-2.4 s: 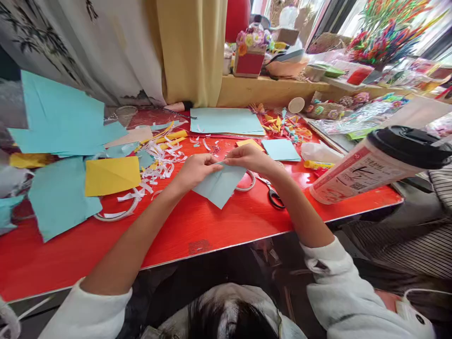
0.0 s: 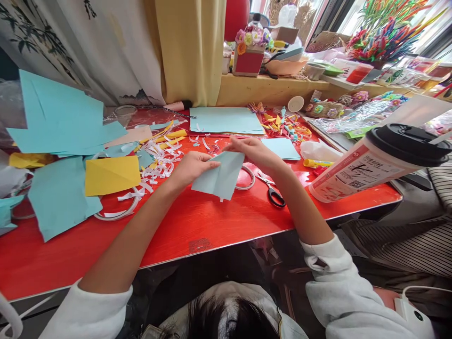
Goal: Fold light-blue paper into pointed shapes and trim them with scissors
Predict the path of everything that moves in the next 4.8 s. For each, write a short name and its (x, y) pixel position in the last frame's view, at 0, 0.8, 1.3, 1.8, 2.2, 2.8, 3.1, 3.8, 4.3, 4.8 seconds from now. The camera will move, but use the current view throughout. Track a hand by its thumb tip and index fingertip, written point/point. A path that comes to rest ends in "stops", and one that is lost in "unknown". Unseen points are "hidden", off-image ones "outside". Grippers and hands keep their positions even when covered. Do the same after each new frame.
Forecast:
light-blue origami paper: (220, 175) (215, 163) (214, 164) (214, 168) (215, 170) (215, 172) (217, 172) (215, 179) stops
left hand: (224, 163)/(217, 171) (215, 150)/(212, 158) (218, 148)/(213, 159) (218, 153)/(214, 162) (217, 155)/(213, 164) (220, 157)/(213, 165) (222, 156)/(214, 165) (218, 153)/(216, 160) (219, 155)/(217, 161) (219, 151)/(211, 162)
right hand: (232, 138)/(224, 155) (227, 149)/(217, 135) (220, 148)/(215, 130) (219, 152)/(212, 152) (216, 154)/(217, 160) (217, 160)/(230, 165) (218, 160)/(228, 164) (212, 169)/(231, 170) (213, 171)/(230, 172) (215, 174)/(219, 176)

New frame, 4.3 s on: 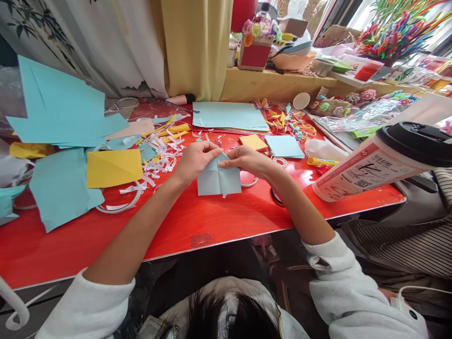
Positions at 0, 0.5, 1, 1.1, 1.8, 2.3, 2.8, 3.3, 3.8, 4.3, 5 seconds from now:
light-blue origami paper: (219, 176) (217, 176) (220, 174) (218, 173) (220, 174) (216, 178) (212, 176) (215, 178) (212, 169) (210, 147) (211, 164)
left hand: (222, 150)/(221, 156) (223, 146)/(215, 157) (218, 161)/(217, 162) (218, 161)/(217, 161) (220, 155)/(219, 161) (223, 153)/(220, 159) (219, 150)/(218, 155) (224, 153)/(222, 158) (218, 149)/(218, 146) (213, 143)/(211, 136) (213, 145)/(215, 137)
right hand: (217, 166)/(234, 168) (219, 169)/(222, 171) (221, 161)/(224, 166) (221, 161)/(226, 167) (220, 166)/(225, 169) (215, 159)/(230, 168) (219, 168)/(216, 167) (219, 165)/(223, 169) (222, 154)/(222, 155) (226, 145)/(223, 143) (228, 152)/(219, 148)

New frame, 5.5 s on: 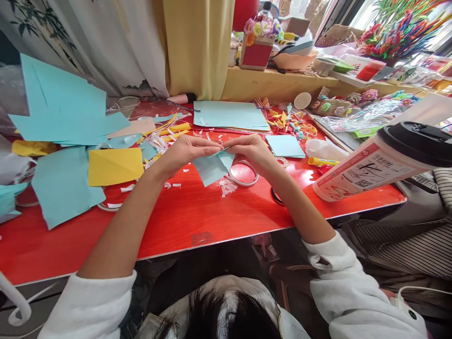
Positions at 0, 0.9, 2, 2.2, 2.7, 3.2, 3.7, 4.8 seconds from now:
light-blue origami paper: (213, 166) (213, 168) (214, 168) (213, 169) (214, 169) (214, 169) (214, 169) (218, 174)
left hand: (220, 150)/(221, 148) (222, 154)/(219, 155) (221, 154)/(218, 156) (220, 154)/(217, 157) (222, 155)/(216, 158) (222, 157)/(215, 159) (223, 155)/(217, 159) (222, 166)/(220, 167)
right hand: (228, 149)/(221, 147) (221, 150)/(222, 155) (222, 154)/(222, 152) (222, 153)/(222, 154) (221, 148)/(224, 153) (221, 148)/(225, 153) (220, 156)/(226, 158) (220, 148)/(227, 158)

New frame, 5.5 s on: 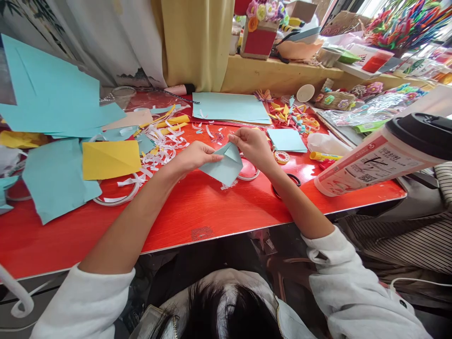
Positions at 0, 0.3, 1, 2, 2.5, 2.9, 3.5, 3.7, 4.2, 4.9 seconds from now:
light-blue origami paper: (224, 165) (225, 162) (226, 154) (233, 156) (230, 165) (232, 141) (231, 156) (230, 159) (227, 170) (217, 170)
left hand: (227, 159)/(221, 165) (224, 161)/(222, 164) (228, 146)/(223, 142) (220, 142)/(224, 137) (223, 149)/(227, 146) (213, 135)/(213, 135) (219, 134)/(219, 138) (221, 138)/(220, 141) (225, 144)/(219, 147) (225, 153)/(220, 147)
right hand: (229, 135)/(236, 146) (231, 134)/(238, 143) (224, 144)/(224, 144) unknown

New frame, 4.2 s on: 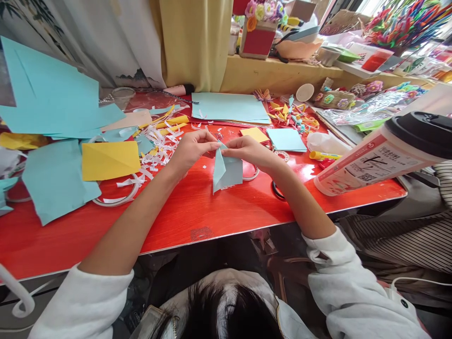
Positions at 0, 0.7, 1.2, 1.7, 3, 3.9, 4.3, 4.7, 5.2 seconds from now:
light-blue origami paper: (227, 169) (217, 170) (221, 145) (211, 129) (211, 148) (221, 156) (227, 161) (235, 167) (233, 166)
left hand: (224, 144)/(219, 147) (224, 153)/(219, 147) (223, 148)/(221, 137) (218, 148)/(226, 146) (219, 138)/(214, 142) (220, 143)/(225, 141) (222, 130)/(219, 143) (225, 138)/(218, 150) (221, 136)/(215, 153)
right hand: (219, 150)/(232, 160) (220, 145)/(224, 150) (229, 135)/(232, 140) (230, 135)/(231, 136) (222, 135)/(220, 137) (220, 145)/(211, 140) (221, 148)/(211, 144) (223, 153)/(224, 160) (216, 158)/(226, 162)

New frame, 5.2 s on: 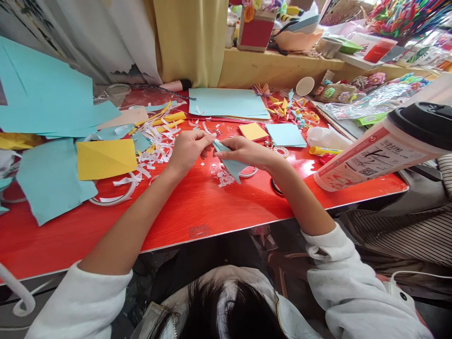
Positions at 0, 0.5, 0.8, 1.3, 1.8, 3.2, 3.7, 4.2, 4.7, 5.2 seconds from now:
light-blue origami paper: (231, 163) (232, 164) (230, 165) (228, 163) (224, 165) (216, 161) (212, 160) (215, 159) (224, 140) (224, 143)
left hand: (218, 132)/(212, 149) (220, 141)/(215, 150) (218, 139)/(213, 149) (221, 138)/(214, 146) (221, 139)/(216, 148) (219, 128)/(208, 144) (221, 134)/(205, 147) (221, 134)/(205, 147) (220, 144)/(217, 133) (219, 149)/(224, 144)
right hand: (213, 155)/(224, 159) (212, 158)/(225, 161) (214, 150)/(217, 163) (216, 149)/(219, 159) (213, 155)/(228, 159) (210, 150)/(231, 157) (216, 160)/(223, 164) (212, 150)/(222, 155) (220, 135)/(224, 139) (224, 143)/(221, 142)

